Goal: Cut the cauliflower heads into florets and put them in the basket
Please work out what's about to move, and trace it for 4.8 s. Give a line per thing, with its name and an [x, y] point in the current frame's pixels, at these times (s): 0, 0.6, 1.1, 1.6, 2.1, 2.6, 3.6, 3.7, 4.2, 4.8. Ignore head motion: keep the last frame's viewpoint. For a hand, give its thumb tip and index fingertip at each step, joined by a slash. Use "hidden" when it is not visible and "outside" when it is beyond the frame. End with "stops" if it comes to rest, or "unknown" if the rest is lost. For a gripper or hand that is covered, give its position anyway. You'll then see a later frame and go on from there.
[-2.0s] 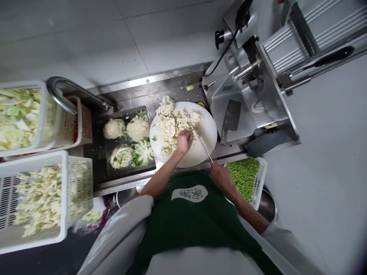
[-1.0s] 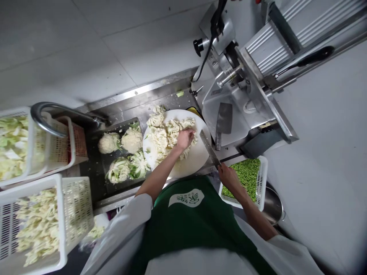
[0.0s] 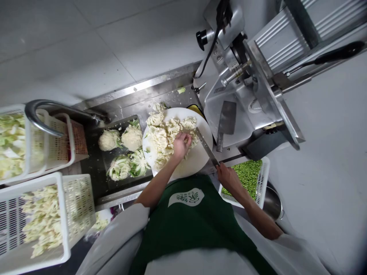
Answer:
steel cleaver with black handle: [207, 148] [206, 153] [207, 155] [206, 147] [206, 135] [203, 134] [207, 138] [209, 138] [198, 170] [199, 159]
small cauliflower chunk: hidden hidden hidden hidden hidden hidden hidden hidden [174, 133] [175, 159]
left hand: [191, 136]/[191, 136] [192, 143]/[193, 143] [192, 143]/[194, 143] [188, 125]/[189, 124] [193, 125]/[193, 124] [190, 125]/[191, 123] [177, 122]/[179, 122] [167, 122]/[169, 120] [174, 141]/[179, 138] [173, 161]/[171, 160]
right hand: [217, 166]/[218, 169] [222, 169]/[224, 170] [222, 170]/[224, 172] [217, 163]/[218, 165] [217, 153]/[219, 156] [213, 149]/[214, 152] [220, 154]/[222, 157] [222, 158]/[224, 160] [219, 179]/[219, 182] [215, 172]/[217, 175]

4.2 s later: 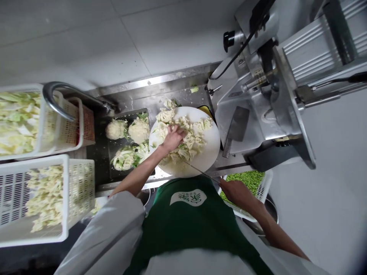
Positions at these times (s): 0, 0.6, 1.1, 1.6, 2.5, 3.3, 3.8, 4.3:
steel cleaver with black handle: [202, 173] [204, 161] [200, 168] [197, 167] [198, 171] [194, 177] [201, 162] [202, 163]
small cauliflower chunk: [182, 133] [181, 159] [186, 163] [186, 165] [184, 164] hidden hidden hidden
large cauliflower chunk: hidden hidden hidden hidden hidden [181, 122] [181, 169] [184, 163]
left hand: [182, 140]/[187, 138] [179, 160]/[177, 159] [188, 166]/[188, 166] [188, 169]/[188, 167] [184, 164]/[185, 166] [180, 126]/[183, 121] [178, 170]/[178, 165] [186, 167]/[188, 165]
right hand: [223, 186]/[222, 188] [219, 178]/[220, 181] [216, 191]/[218, 194] [210, 184]/[213, 186] [212, 188]/[214, 190] [211, 189]/[213, 190] [214, 179]/[216, 183] [215, 184]/[217, 187]

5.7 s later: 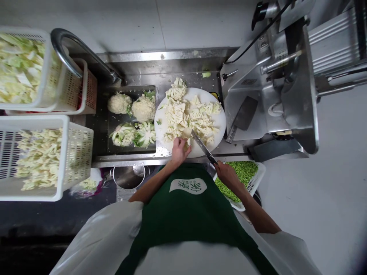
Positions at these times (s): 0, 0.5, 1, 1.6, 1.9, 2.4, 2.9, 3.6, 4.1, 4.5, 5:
steel cleaver with black handle: [204, 147] [200, 151] [203, 152] [197, 156] [201, 157] [195, 152] [199, 148] [197, 153] [188, 164] [190, 153] [192, 151]
cauliflower floret: hidden hidden hidden hidden [185, 114] [189, 112] [183, 144] [185, 143] hidden hidden hidden
left hand: [191, 146]/[189, 141] [188, 146]/[189, 144] [187, 144]/[188, 143] [185, 145]/[187, 145] [188, 113]/[189, 115] [190, 117]/[188, 113] [184, 147]/[184, 147] [184, 145]/[184, 146] unknown
right hand: [215, 165]/[217, 168] [214, 169]/[216, 172] [217, 170]/[219, 172] [210, 171]/[212, 174] [220, 173]/[221, 176] [209, 167]/[211, 170] [209, 165]/[211, 168] [207, 172]/[208, 176] [207, 179]/[209, 182] [205, 170]/[206, 173] [206, 167]/[207, 169]

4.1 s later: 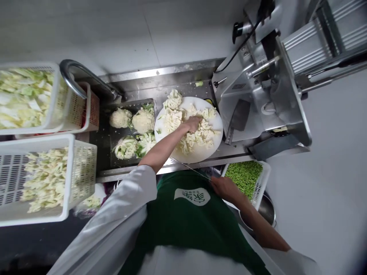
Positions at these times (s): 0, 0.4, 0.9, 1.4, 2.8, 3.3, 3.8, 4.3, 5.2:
steel cleaver with black handle: [191, 169] [192, 158] [193, 155] [192, 154] [197, 145] [191, 152] [191, 154] [189, 155] [187, 154]
right hand: [211, 182]/[213, 185] [208, 173]/[210, 176] [209, 170]/[210, 172] [207, 168]/[209, 171] [209, 165]/[211, 169] [203, 172]/[205, 176] [202, 171]/[204, 174] [204, 174]/[207, 177] [201, 174]/[204, 178]

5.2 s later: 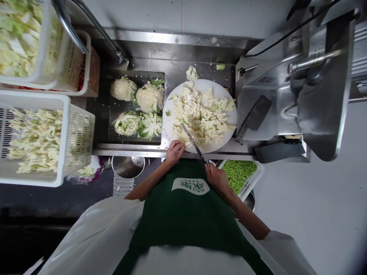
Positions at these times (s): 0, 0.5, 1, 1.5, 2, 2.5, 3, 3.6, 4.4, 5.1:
steel cleaver with black handle: [194, 144] [194, 144] [225, 140] [220, 145] [211, 143] [206, 150] [201, 153] [199, 150] [214, 145] [203, 148]
cauliflower floret with thin stem: hidden hidden hidden [195, 135] [195, 141] [193, 142] [188, 146] [189, 142] hidden hidden
left hand: [184, 147]/[185, 146] [184, 145]/[185, 145] [202, 142]/[198, 134] [196, 139]/[197, 135] [197, 144]/[197, 140] [195, 144]/[195, 142] [188, 147]/[189, 145] [189, 144]/[190, 143] [199, 140]/[198, 136] [196, 139]/[195, 140]
right hand: [206, 166]/[207, 170] [206, 165]/[207, 168] [226, 164]/[223, 169] [223, 169]/[221, 173] [218, 167]/[218, 172] [216, 172]/[217, 176] [211, 169]/[212, 172] [209, 170]/[209, 173] [218, 170]/[217, 174] [208, 168]/[209, 171]

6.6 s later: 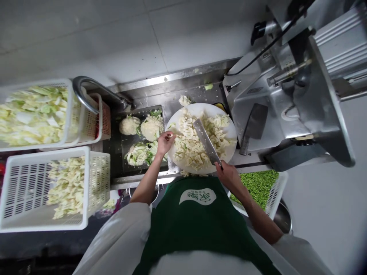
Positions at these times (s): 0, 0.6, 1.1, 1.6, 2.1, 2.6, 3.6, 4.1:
steel cleaver with black handle: [207, 142] [167, 124] [171, 128] [184, 113] [171, 118] [179, 114] [181, 122] [198, 115]
left hand: [176, 135]/[173, 134] [170, 143]/[170, 142] [174, 144]/[171, 140] [181, 140]/[177, 140] [176, 140]/[177, 138] [179, 140]/[176, 137] [176, 142]/[178, 141] [170, 131]/[171, 128]
right hand: [216, 164]/[216, 168] [178, 143]/[180, 144] [179, 144]/[182, 145] [191, 135]/[193, 138] [183, 136]/[186, 139] [188, 135]/[191, 138] [184, 140]/[186, 144] [197, 138]/[199, 143]

